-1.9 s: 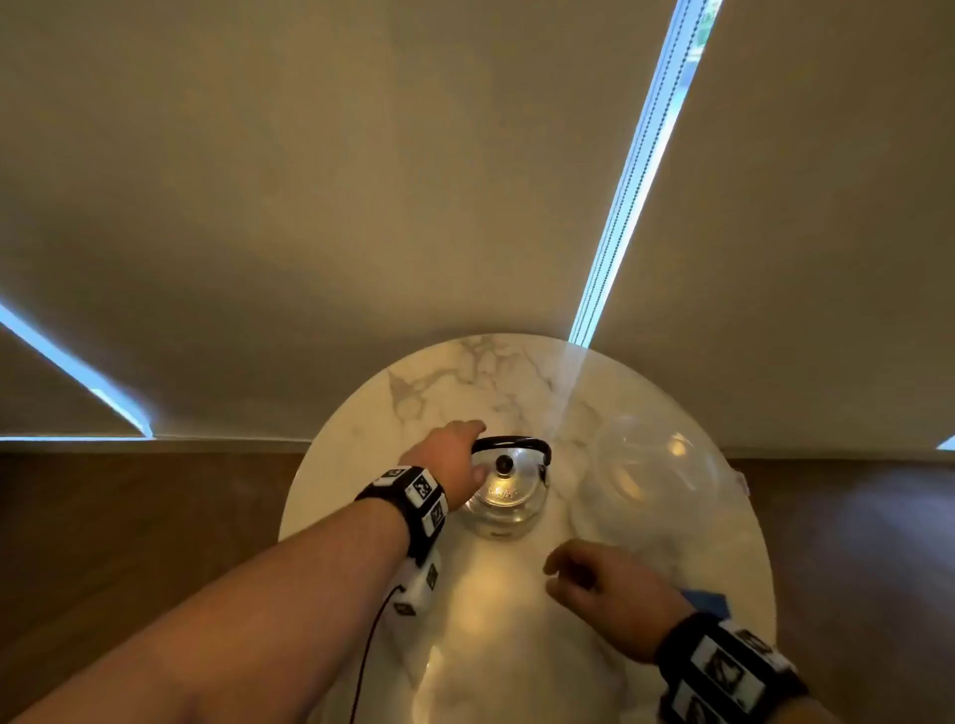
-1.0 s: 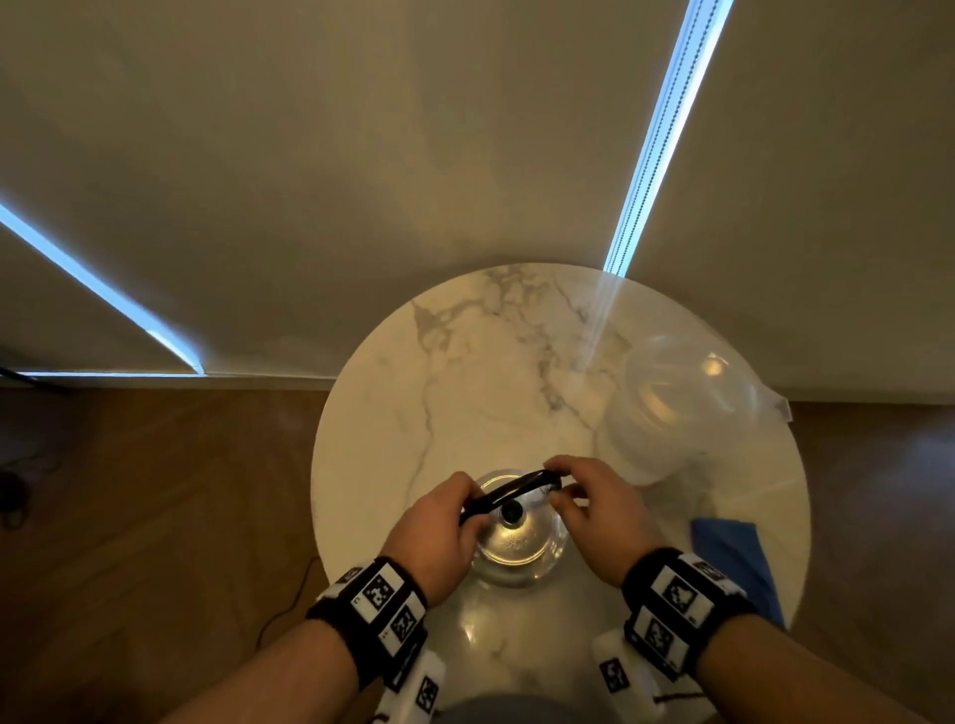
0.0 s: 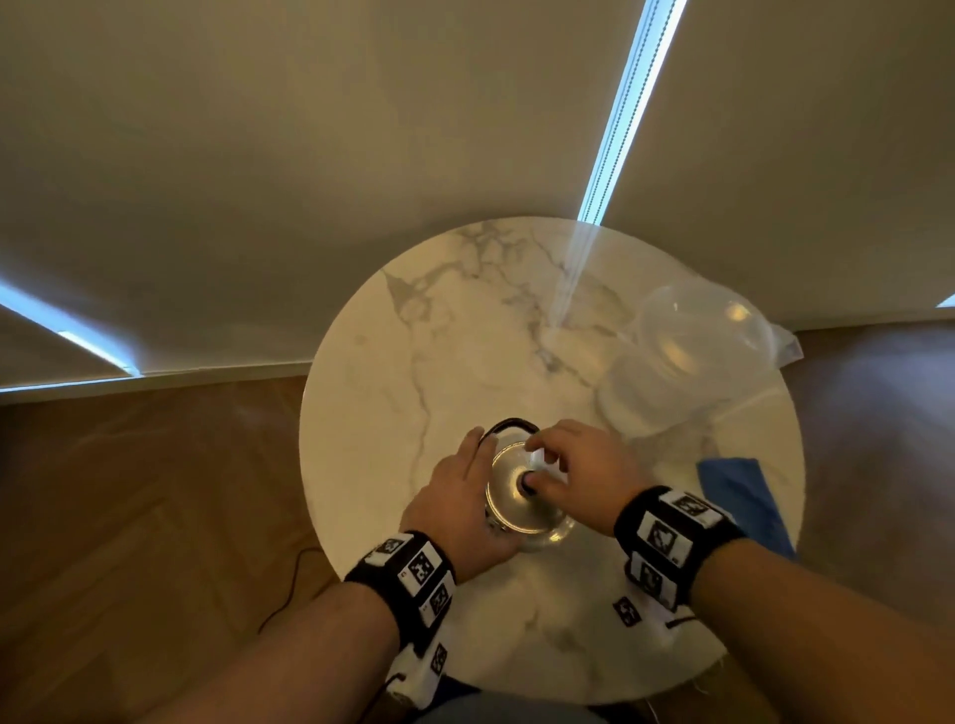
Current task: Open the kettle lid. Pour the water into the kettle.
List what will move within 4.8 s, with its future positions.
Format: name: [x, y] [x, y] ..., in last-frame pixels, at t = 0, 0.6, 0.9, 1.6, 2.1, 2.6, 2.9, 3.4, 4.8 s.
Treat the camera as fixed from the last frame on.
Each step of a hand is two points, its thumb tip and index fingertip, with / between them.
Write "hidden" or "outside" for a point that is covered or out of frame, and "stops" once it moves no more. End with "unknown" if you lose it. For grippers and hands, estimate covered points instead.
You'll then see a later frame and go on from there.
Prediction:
small metal kettle with black handle: [522, 490] [516, 484] [521, 463] [522, 469] [544, 461] [525, 459] [535, 460] [523, 471] [523, 471]
round metal kettle lid with black knob: [525, 485] [551, 478] [605, 542] [582, 560] stops
clear plastic water pitcher: [689, 355] [689, 355] [689, 355] [689, 355] [689, 355] [681, 385] [679, 384] [675, 425] [659, 466]
left hand: [536, 536]/[499, 433] [541, 542]/[503, 449] [515, 511]/[489, 429] [522, 518]/[493, 428] [594, 490]/[569, 438] [597, 520]/[582, 471] [621, 512]/[604, 462] [587, 437]/[592, 429] [584, 468]/[588, 481]
right hand: [527, 476]/[525, 450] [554, 489]/[557, 474] [606, 547]/[609, 535] [621, 496]/[622, 483] [748, 322]/[756, 311] [745, 389]/[715, 434] [750, 389]/[714, 432] [771, 406]/[747, 438] [656, 414]/[704, 450]

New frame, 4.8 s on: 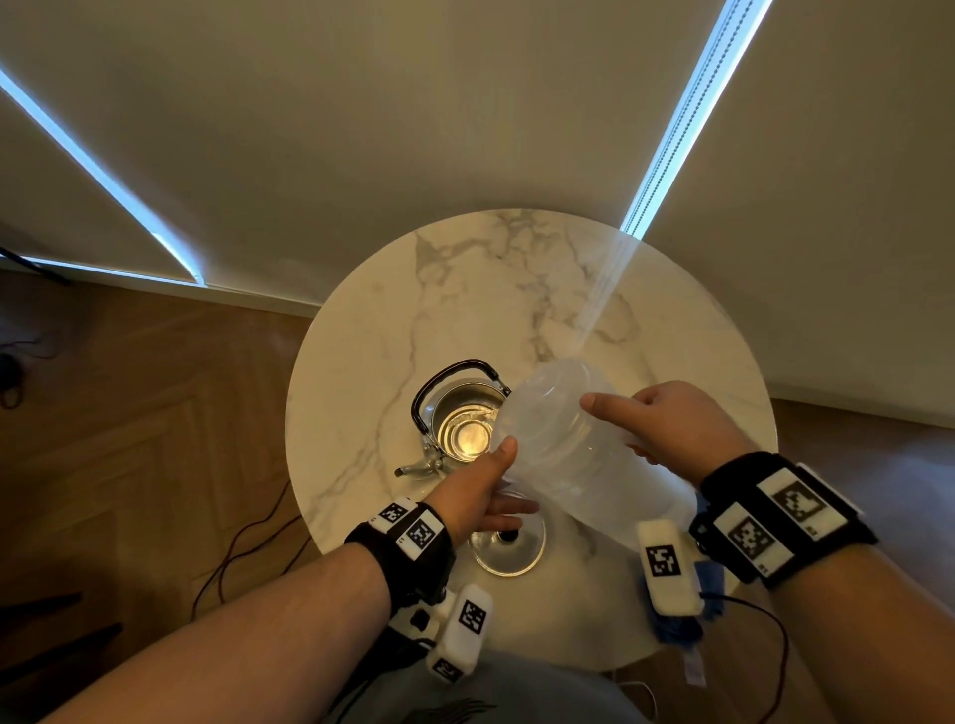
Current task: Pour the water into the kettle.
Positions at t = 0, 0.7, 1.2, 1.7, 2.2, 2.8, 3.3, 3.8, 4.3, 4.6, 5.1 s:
clear plastic water pitcher: [585, 452] [588, 448] [591, 441] [583, 441] [582, 439] [587, 440] [591, 436] stops
left hand: [516, 435]/[526, 457] [486, 504]/[493, 484] [323, 671]/[304, 681] [332, 663]/[327, 645] [310, 669]/[303, 654] [314, 656]/[318, 640] [323, 676]/[325, 661] [324, 664]/[325, 643] [309, 651]/[306, 643] [307, 657]/[295, 650] [305, 651]/[299, 650]
right hand: [584, 395]/[626, 444] [582, 390]/[632, 440] [584, 380]/[641, 430] [574, 381]/[629, 430] [571, 379]/[629, 425] [573, 378]/[629, 425] [575, 373]/[629, 419] [575, 370]/[625, 414] stops

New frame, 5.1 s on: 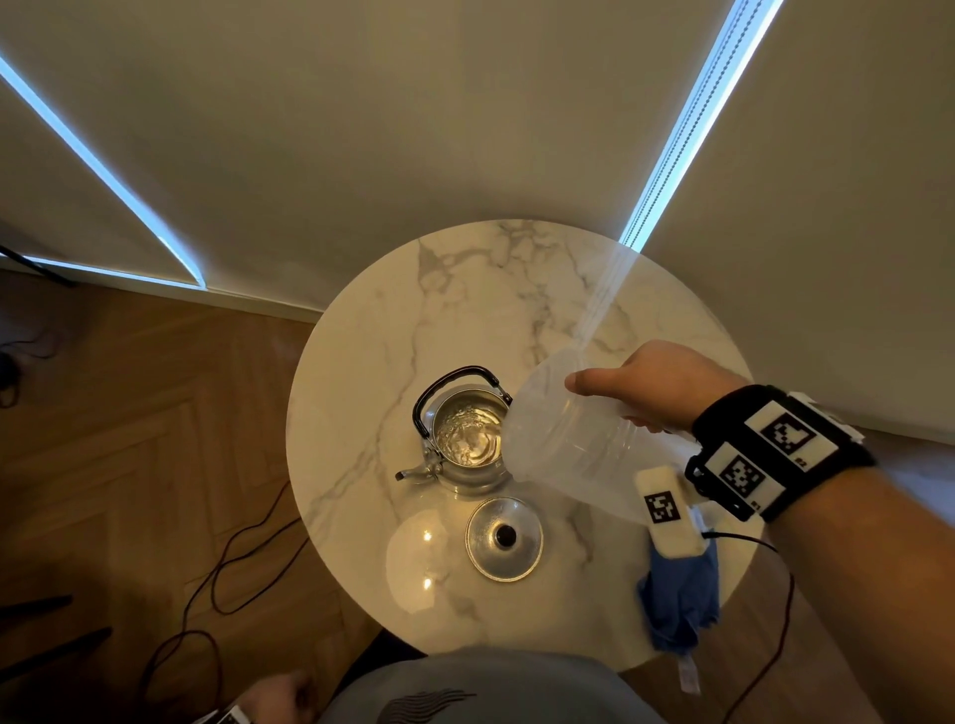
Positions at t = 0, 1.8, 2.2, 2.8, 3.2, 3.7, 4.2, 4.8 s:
left hand: [300, 656]/[294, 655] outside unknown

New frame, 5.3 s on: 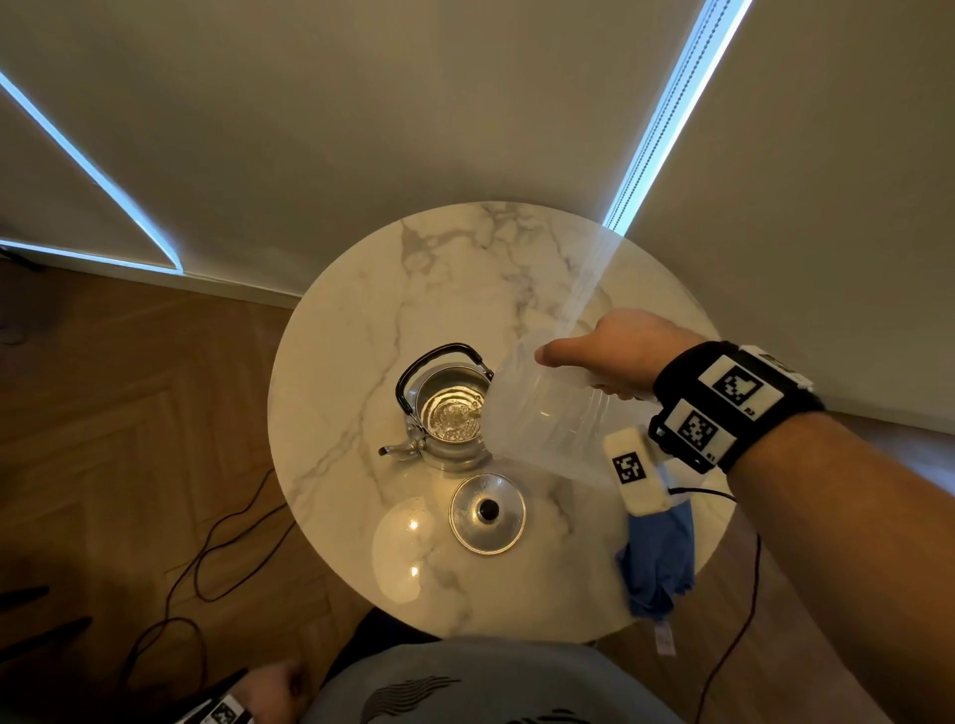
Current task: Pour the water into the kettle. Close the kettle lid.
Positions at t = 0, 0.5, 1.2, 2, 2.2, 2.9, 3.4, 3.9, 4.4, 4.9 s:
round metal kettle lid with black knob: [486, 514] [486, 514] [486, 514] [486, 514] [486, 514] [479, 512] [463, 413] [452, 400] stops
clear plastic water pitcher: [566, 412] [573, 420] [584, 371] [624, 336] stops
left hand: [305, 656]/[295, 645] [400, 576]/[392, 577] [541, 370]/[531, 366] [615, 330]/[587, 285] [595, 346]/[575, 307] [413, 433]/[399, 369] [418, 435]/[424, 368] [431, 435]/[437, 373] stops
right hand: [538, 349]/[590, 384] [555, 353]/[600, 394] [670, 367]/[656, 409] [670, 363]/[639, 389] [668, 371]/[671, 379] [475, 509]/[471, 498] [458, 418]/[462, 410] [453, 390]/[450, 384] [449, 387]/[444, 381] [453, 392]/[454, 382]

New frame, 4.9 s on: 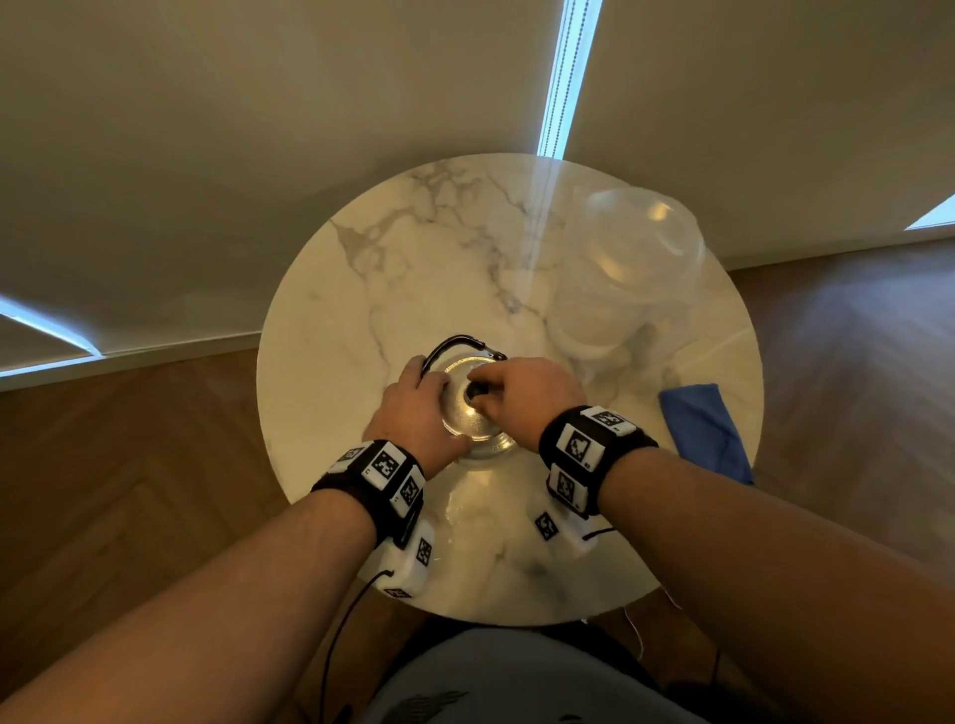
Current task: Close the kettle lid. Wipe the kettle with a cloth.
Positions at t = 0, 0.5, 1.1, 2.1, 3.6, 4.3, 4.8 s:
blue cloth: [706, 431] [702, 444] [659, 451] [541, 443] [486, 374] [463, 364] [449, 376]
left hand: [473, 444]/[448, 381] [571, 469]/[561, 428] [654, 446]/[615, 390] [464, 396]/[452, 387] [468, 442]/[445, 390] [467, 436]/[433, 392] [463, 426]/[426, 383]
right hand: [477, 392]/[471, 380] [712, 437]/[716, 428] [670, 462]/[676, 454] [537, 453]/[524, 398] [493, 389]/[488, 371] [488, 378]/[462, 355] [464, 407]/[445, 382]

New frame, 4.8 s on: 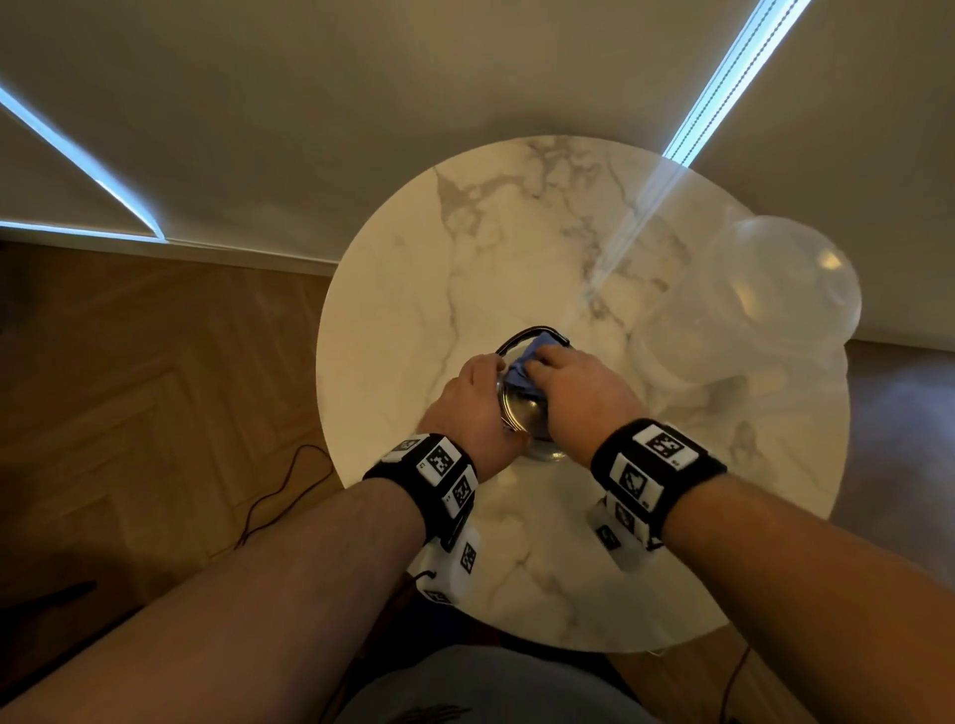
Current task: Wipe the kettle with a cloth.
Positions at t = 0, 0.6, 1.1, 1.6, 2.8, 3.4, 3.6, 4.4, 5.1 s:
small metal kettle with black handle: [533, 403] [541, 397] [546, 398] [540, 396] [550, 401] [548, 400] [549, 401] [558, 416] [567, 442]
round metal kettle lid with black knob: [530, 403] [530, 403] [530, 403] [530, 403] [530, 403] [530, 403] [530, 403] [558, 411] [559, 432]
blue cloth: [528, 366] [534, 396] [562, 427] [585, 395] [583, 461] [577, 483] [570, 470] [620, 467] [689, 507]
left hand: [530, 422]/[501, 366] [525, 428]/[503, 368] [530, 432]/[503, 381] [537, 437]/[503, 390] [522, 429]/[530, 325] [521, 427]/[526, 324] [520, 428]/[526, 325] [579, 386]/[570, 366] [564, 432]/[595, 448]
right hand: [536, 403]/[521, 370] [565, 441]/[529, 419] [600, 500]/[553, 437] [596, 452]/[580, 380] [584, 471]/[577, 445] [598, 465]/[596, 438] [589, 461]/[586, 449] [634, 443]/[623, 428] [688, 493]/[687, 499]

